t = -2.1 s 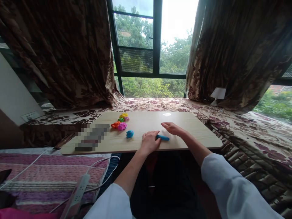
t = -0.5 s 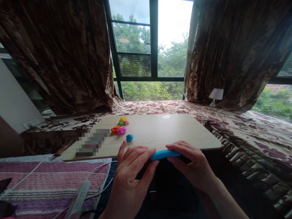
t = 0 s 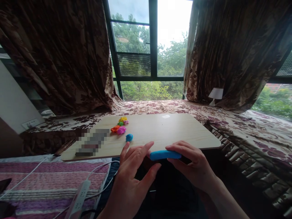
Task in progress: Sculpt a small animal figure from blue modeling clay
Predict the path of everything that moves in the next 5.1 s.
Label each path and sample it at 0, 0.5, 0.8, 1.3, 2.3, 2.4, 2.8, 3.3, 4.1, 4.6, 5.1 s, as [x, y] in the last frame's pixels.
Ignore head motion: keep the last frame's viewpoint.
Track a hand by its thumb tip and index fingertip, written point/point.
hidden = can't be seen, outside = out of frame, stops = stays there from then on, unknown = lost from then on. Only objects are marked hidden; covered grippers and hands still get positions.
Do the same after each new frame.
blue clay roll: [165, 155] [164, 155] [164, 155] [160, 141] [161, 136] stops
blue clay lump: [129, 137] [129, 137] [129, 137] [129, 137] [146, 143] [147, 144] [148, 149] [147, 151] [148, 150] [134, 132] [135, 135]
small blue clay piece: hidden hidden hidden hidden hidden hidden hidden hidden [157, 146] [172, 136] [166, 140]
left hand: [154, 164]/[155, 147] [153, 163]/[158, 153] [153, 162]/[158, 152] [138, 152]/[138, 142] [146, 142]/[147, 140] [146, 143]/[146, 141] [147, 146]/[149, 145] [147, 148]/[149, 145] [153, 150]/[152, 147] [139, 133]/[137, 129] [142, 134]/[142, 130]
right hand: [171, 161]/[166, 151] [171, 161]/[166, 150] [170, 161]/[166, 149] [163, 143]/[161, 139] [148, 149]/[146, 138] [148, 150]/[147, 140] [149, 151]/[145, 149] [151, 151]/[147, 146] [156, 147]/[153, 147] [171, 137]/[170, 133] [166, 141]/[166, 136]

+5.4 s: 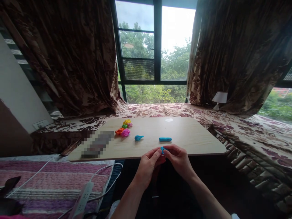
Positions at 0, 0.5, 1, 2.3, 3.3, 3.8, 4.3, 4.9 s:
blue clay roll: [165, 139] [165, 139] [165, 139] [165, 139] [166, 142] [168, 143] [163, 143] [162, 155]
small blue clay piece: [162, 150] [161, 154] [160, 156] [157, 158] [144, 139] [144, 142] stops
left hand: [161, 151]/[164, 148] [159, 154]/[160, 151] [157, 154]/[158, 152] [156, 153]/[158, 151] [145, 139]/[145, 135] [145, 142]/[144, 137] [152, 141]/[153, 139] [157, 146]/[163, 149]
right hand: [164, 151]/[163, 148] [162, 157]/[161, 154] [162, 159]/[161, 155] [163, 154]/[160, 152] [170, 144]/[168, 140] [171, 145]/[170, 141] [168, 147]/[166, 142] [168, 138]/[159, 134]

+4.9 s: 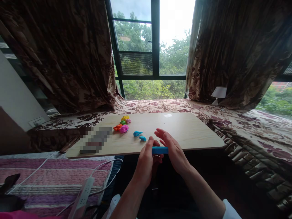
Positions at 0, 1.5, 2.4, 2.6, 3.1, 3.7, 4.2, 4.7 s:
blue clay roll: [160, 150] [157, 151] [160, 151] [157, 153] [158, 152] [157, 153] [161, 139] [160, 136]
left hand: [155, 141]/[161, 144] [154, 141]/[156, 141] [156, 141]/[157, 134] [149, 140]/[149, 132] [151, 141]/[154, 134] [156, 144]/[157, 138] [158, 137]/[158, 135] [163, 137]/[163, 134]
right hand: [166, 133]/[157, 129] [166, 141]/[161, 137] [169, 131]/[165, 123] [166, 134]/[163, 125] [165, 135]/[161, 126] [164, 131]/[160, 125] [164, 142]/[163, 138] [164, 142]/[162, 139]

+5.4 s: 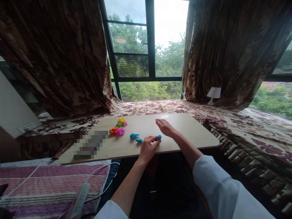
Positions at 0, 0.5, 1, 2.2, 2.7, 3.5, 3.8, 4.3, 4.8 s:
blue clay roll: [158, 138] [158, 141] [157, 143] [160, 144] [162, 143] [162, 150] [160, 142] [160, 144] hidden
left hand: [160, 141]/[162, 138] [161, 142]/[162, 142] [161, 142]/[162, 144] [159, 146]/[158, 141] [156, 146]/[158, 140] [144, 158]/[141, 148] stops

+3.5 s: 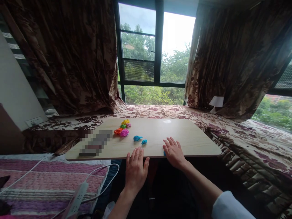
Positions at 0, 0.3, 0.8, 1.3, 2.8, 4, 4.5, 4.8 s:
blue clay roll: [165, 153] [163, 146] [163, 148] hidden [157, 192] [165, 155] [167, 153] [166, 152]
left hand: [148, 160]/[144, 150] [148, 160]/[145, 150] [149, 160]/[145, 150] [149, 160]/[145, 150] [153, 149]/[156, 146] [160, 163]/[161, 151] [159, 161]/[162, 149] [158, 160]/[160, 149]
right hand: [164, 144]/[163, 139] [161, 138]/[163, 133] [162, 141]/[163, 136] [162, 149]/[160, 144] [167, 164]/[161, 164] [170, 163]/[166, 152] [172, 158]/[170, 148] [171, 159]/[169, 146]

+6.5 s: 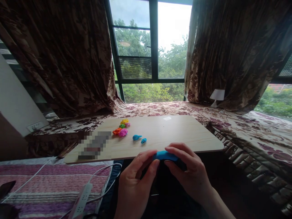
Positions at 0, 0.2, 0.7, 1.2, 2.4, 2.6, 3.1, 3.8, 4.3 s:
blue clay roll: [165, 156] [165, 156] [164, 158] [163, 161] [165, 154] [165, 154] [165, 152] [163, 155] [161, 150]
left hand: [157, 163]/[155, 151] [158, 164]/[156, 152] [157, 162]/[154, 152] [162, 167]/[163, 154] [157, 162]/[158, 155] [158, 162]/[157, 149] [155, 161]/[159, 152] [157, 162]/[159, 153] [154, 157]/[157, 149]
right hand: [170, 163]/[167, 149] [171, 164]/[169, 149] [169, 166]/[169, 153] [169, 167]/[167, 157] [172, 164]/[170, 148] [173, 160]/[169, 151] [172, 157]/[169, 149] [169, 159]/[166, 153] [170, 157]/[167, 147]

